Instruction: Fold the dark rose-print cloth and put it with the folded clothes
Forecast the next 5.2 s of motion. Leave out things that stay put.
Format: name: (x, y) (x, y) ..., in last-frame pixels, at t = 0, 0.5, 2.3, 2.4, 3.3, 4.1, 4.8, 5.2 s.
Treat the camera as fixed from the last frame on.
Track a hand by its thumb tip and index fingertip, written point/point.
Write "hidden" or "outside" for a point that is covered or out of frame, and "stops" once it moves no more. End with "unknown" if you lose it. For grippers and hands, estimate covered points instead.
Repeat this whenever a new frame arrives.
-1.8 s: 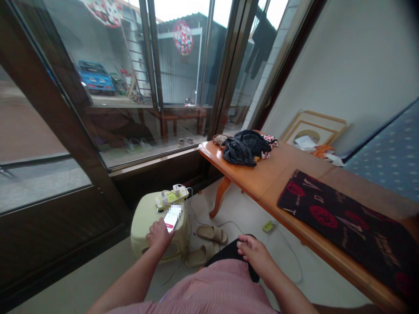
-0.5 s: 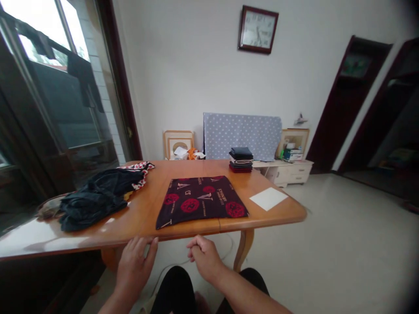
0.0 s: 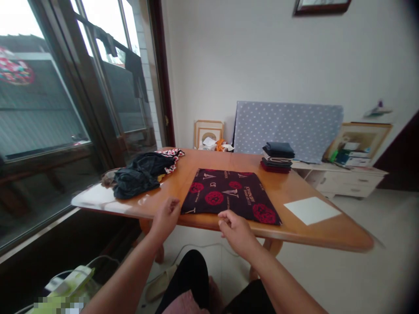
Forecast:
right hand: (222, 222)/(218, 218) (190, 214)/(189, 212) (194, 200)/(191, 205) (194, 202)/(190, 206) (227, 196)/(233, 189) (228, 193)/(233, 186) (227, 194)/(232, 187) (227, 176)/(230, 176)

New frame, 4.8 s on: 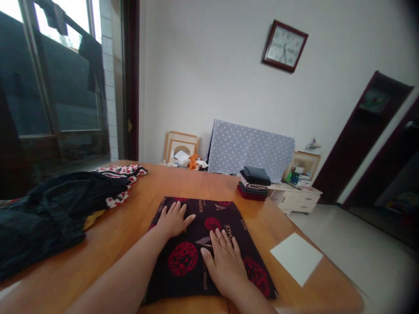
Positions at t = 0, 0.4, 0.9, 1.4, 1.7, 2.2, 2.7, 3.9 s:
right hand: (205, 249)/(211, 232) (205, 217)/(208, 213) (200, 213)/(205, 206) (211, 211)/(216, 204) (217, 206)/(218, 206) (228, 205)/(226, 203) (229, 200)/(230, 202) (227, 200)/(231, 203)

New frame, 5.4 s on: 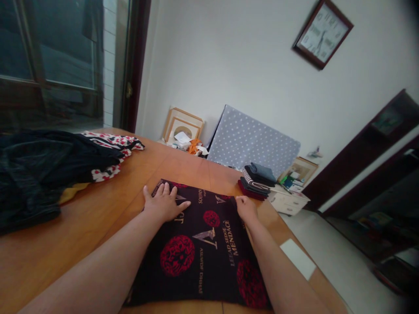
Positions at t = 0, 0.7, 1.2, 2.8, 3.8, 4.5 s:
right hand: (238, 197)/(237, 199) (222, 200)/(228, 196) (221, 209)/(231, 204) (224, 234)/(234, 223) stops

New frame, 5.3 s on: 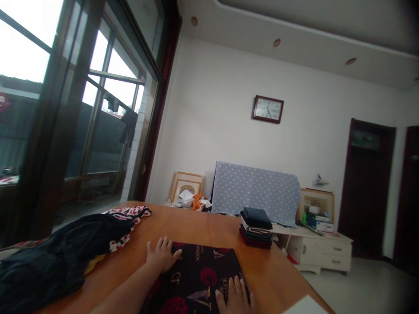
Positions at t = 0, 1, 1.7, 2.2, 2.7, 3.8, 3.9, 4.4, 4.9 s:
dark rose-print cloth: (200, 279) (199, 299) (200, 299) (198, 298) (194, 304) (196, 296) (196, 296) (198, 293) (199, 298)
left hand: (180, 250)/(172, 243) (180, 283)/(173, 265) (172, 293)/(173, 275) outside/(180, 287) outside/(178, 289) outside/(179, 284) outside/(179, 283) unknown
right hand: (220, 291)/(231, 280) (221, 296)/(234, 282) (222, 294)/(235, 280) (222, 294)/(235, 281) (200, 306)/(213, 284) outside/(247, 308) outside/(252, 312) outside outside

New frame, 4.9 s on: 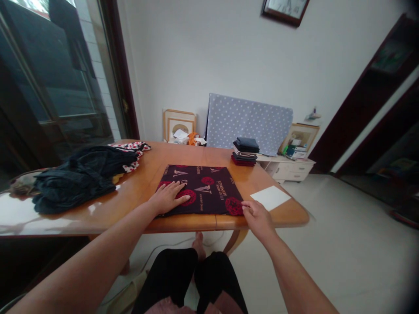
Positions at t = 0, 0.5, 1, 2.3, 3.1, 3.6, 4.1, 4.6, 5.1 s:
left hand: (188, 198)/(186, 185) (217, 211)/(222, 208) (217, 209)/(220, 210) unknown
right hand: (245, 208)/(242, 205) (250, 215)/(246, 210) (248, 213)/(244, 212) (232, 212)/(230, 213) (246, 217)/(241, 211) (252, 213)/(249, 210) (244, 213)/(241, 210) (248, 214)/(244, 211) (254, 220)/(246, 211)

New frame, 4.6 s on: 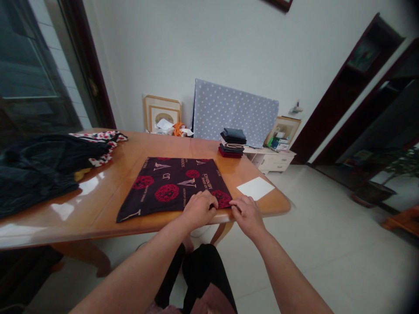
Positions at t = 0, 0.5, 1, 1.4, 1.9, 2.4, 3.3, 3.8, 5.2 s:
dark rose-print cloth: (181, 183) (181, 183) (181, 184) (179, 184) (178, 188) (176, 189) (177, 188) (175, 190) (181, 184)
left hand: (213, 209)/(217, 209) (213, 209)/(218, 210) (208, 207)/(215, 206) (167, 197)/(172, 195) (120, 200)/(126, 196) (122, 223)/(132, 213) (118, 225)/(127, 219) (120, 222)/(125, 227) (164, 201)/(162, 187)
right hand: (234, 207)/(230, 204) (239, 213)/(232, 204) (226, 221)/(218, 207) (213, 218)/(210, 203) (201, 223)/(198, 209) (169, 220)/(163, 215) (158, 208)/(158, 214) (150, 228)/(148, 216) (201, 196)/(211, 185)

